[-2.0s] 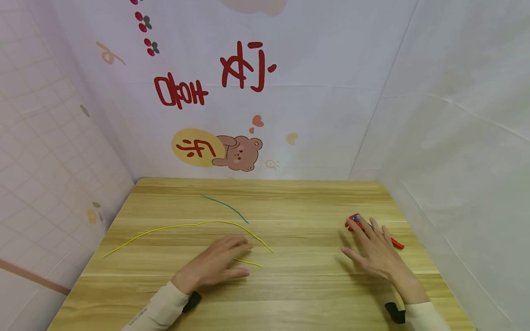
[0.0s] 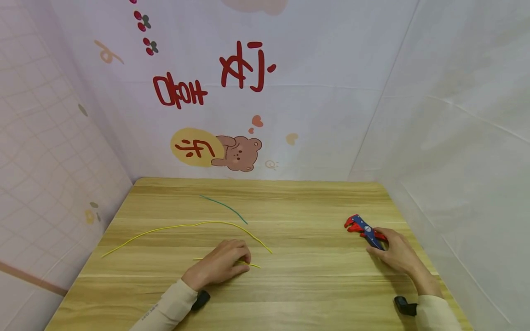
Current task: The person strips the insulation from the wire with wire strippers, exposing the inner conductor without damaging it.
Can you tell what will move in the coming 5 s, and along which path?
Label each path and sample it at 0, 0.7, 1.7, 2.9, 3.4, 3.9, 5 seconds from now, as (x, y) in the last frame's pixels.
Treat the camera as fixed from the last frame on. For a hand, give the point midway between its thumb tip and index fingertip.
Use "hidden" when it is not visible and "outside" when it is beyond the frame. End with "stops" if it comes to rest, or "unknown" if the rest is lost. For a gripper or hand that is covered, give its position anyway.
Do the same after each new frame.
red and blue wire stripper: (369, 232) (368, 232) (368, 230) (344, 223) (328, 219) (314, 217) (302, 223)
short yellow wire: (230, 260) (229, 260) (229, 261) (231, 258) (233, 248) (232, 239) (228, 235)
left hand: (248, 269) (248, 269) (248, 269) (251, 261) (253, 248) (251, 239) (246, 234)
right hand: (373, 241) (374, 241) (373, 241) (345, 233) (329, 229) (314, 227) (295, 236)

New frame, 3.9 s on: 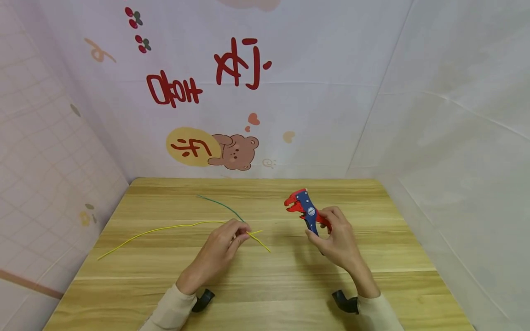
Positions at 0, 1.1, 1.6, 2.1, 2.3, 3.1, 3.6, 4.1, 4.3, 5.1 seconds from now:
red and blue wire stripper: (311, 215) (299, 222) (291, 228) (288, 230) (287, 230) (285, 230) (285, 232) (282, 235) stops
short yellow wire: (229, 239) (224, 235) (226, 233) (224, 231) (225, 228) (222, 226) (217, 228) stops
left hand: (249, 239) (243, 234) (244, 233) (242, 230) stops
right hand: (312, 226) (293, 235) (284, 241) (277, 241) (276, 242) (276, 240) (273, 241) (271, 241) (271, 242) (268, 253)

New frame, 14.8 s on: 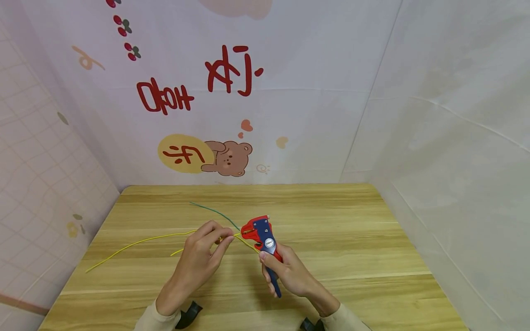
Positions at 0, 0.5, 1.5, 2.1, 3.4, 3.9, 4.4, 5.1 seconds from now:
red and blue wire stripper: (268, 246) (270, 243) (270, 243) (270, 243) (270, 242) (270, 242) (271, 242) (279, 237)
right hand: (259, 261) (261, 259) (260, 258) (259, 257) (260, 256) (259, 256) (260, 256) (268, 250)

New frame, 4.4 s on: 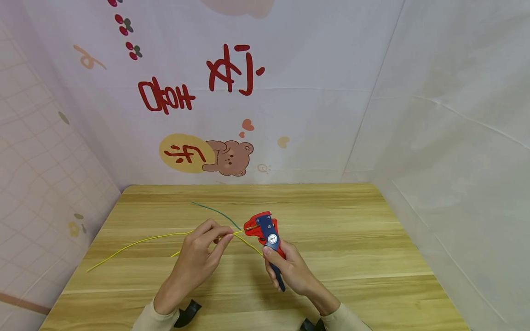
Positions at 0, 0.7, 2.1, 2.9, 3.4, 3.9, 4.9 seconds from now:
red and blue wire stripper: (272, 242) (280, 236) (284, 234) (287, 234) (292, 231) (301, 229) (309, 227)
short yellow wire: (211, 241) (209, 239) (212, 241) (214, 250) (216, 255) (218, 259) (218, 270)
left hand: (231, 239) (228, 236) (231, 240) (235, 250) (235, 257) (235, 263) (233, 275)
right hand: (262, 256) (269, 249) (269, 245) (272, 245) (278, 243) (287, 239) (296, 236)

